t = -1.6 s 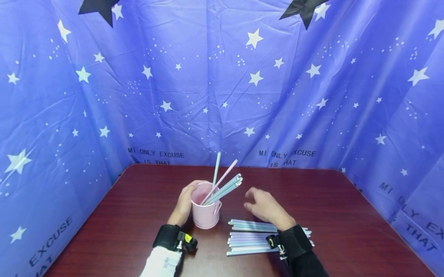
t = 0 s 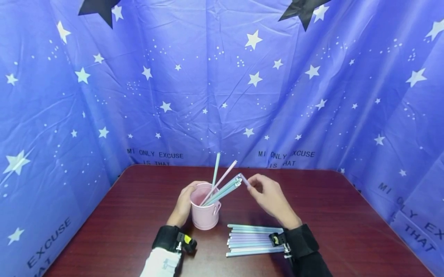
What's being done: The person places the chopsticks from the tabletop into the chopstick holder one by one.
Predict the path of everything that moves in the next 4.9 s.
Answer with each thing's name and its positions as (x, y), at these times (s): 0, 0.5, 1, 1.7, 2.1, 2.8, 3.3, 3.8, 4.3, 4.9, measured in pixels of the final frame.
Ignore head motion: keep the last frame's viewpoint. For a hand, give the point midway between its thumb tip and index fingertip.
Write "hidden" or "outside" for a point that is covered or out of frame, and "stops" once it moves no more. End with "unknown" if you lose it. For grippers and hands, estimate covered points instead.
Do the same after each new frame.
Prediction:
purple chopstick: (259, 195) (261, 170) (232, 180) (221, 183) stops
blue chopstick: hidden hidden hidden hidden hidden hidden hidden (263, 211) (255, 183) (255, 172)
bunch of pastel chopsticks: (268, 240) (268, 240) (268, 240) (268, 240) (268, 240) (267, 226) (267, 223) stops
right hand: (252, 187) (277, 161) (258, 168) (243, 214) (244, 238) (248, 226) (250, 228) (249, 207) (261, 171) (272, 164)

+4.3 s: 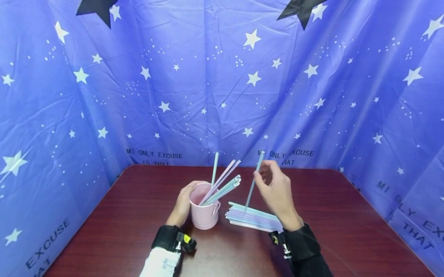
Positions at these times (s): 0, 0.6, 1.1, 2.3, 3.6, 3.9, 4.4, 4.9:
blue chopstick: (254, 182) (254, 171) (252, 168) (226, 189) stops
mint green chopstick: (265, 213) (265, 213) (265, 213) (265, 213) (261, 202) (264, 184) (263, 167) (235, 179)
right hand: (260, 171) (271, 164) (270, 164) (252, 202) (260, 202) (266, 182) (274, 161) (247, 170)

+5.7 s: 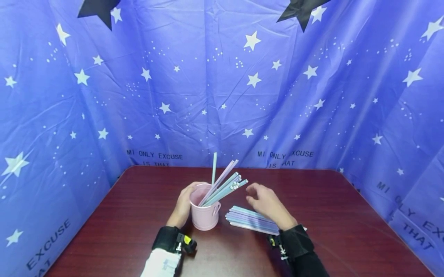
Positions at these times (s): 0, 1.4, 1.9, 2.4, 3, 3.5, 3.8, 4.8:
blue chopstick: (266, 216) (261, 206) (258, 186) (261, 167) (231, 183) (223, 193) hidden hidden
right hand: (251, 196) (256, 202) (260, 178) (269, 164) (244, 172) (251, 175) (252, 185) (253, 217)

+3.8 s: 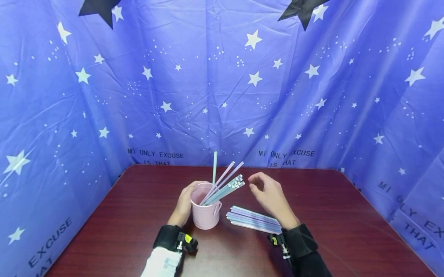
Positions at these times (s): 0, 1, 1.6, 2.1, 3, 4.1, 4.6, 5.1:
mint green chopstick: (266, 217) (266, 218) (269, 215) (262, 191) (233, 180) (223, 190) hidden hidden
right hand: (253, 184) (254, 217) (256, 210) (260, 179) (257, 167) (250, 217) (253, 222) (254, 222)

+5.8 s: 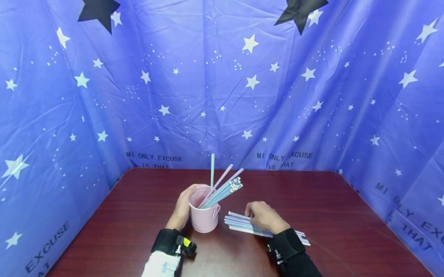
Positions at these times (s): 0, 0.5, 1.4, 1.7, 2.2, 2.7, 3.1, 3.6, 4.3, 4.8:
purple chopstick: (266, 223) (262, 199) (256, 168) (240, 174) (222, 192) hidden hidden hidden hidden hidden
purple chopstick: hidden hidden hidden hidden hidden hidden hidden (266, 220) (264, 213) (259, 193)
right hand: (255, 219) (257, 192) (270, 165) (253, 170) (249, 172) (247, 200) (250, 224) (252, 222) (255, 215) (256, 188)

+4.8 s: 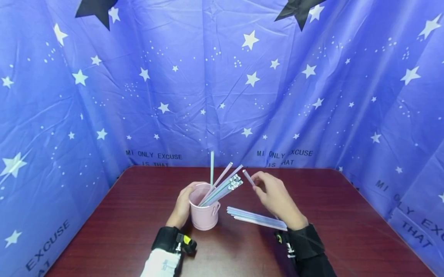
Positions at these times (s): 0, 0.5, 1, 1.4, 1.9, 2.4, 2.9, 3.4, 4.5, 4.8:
purple chopstick: (259, 192) (255, 171) (241, 171) (214, 181) stops
purple chopstick: hidden hidden hidden hidden (265, 219) (265, 219) (260, 209) (261, 172) (221, 191) (221, 191)
right hand: (256, 186) (268, 164) (261, 164) (253, 172) (251, 209) (256, 218) (255, 206) (266, 168) (253, 167) (251, 178)

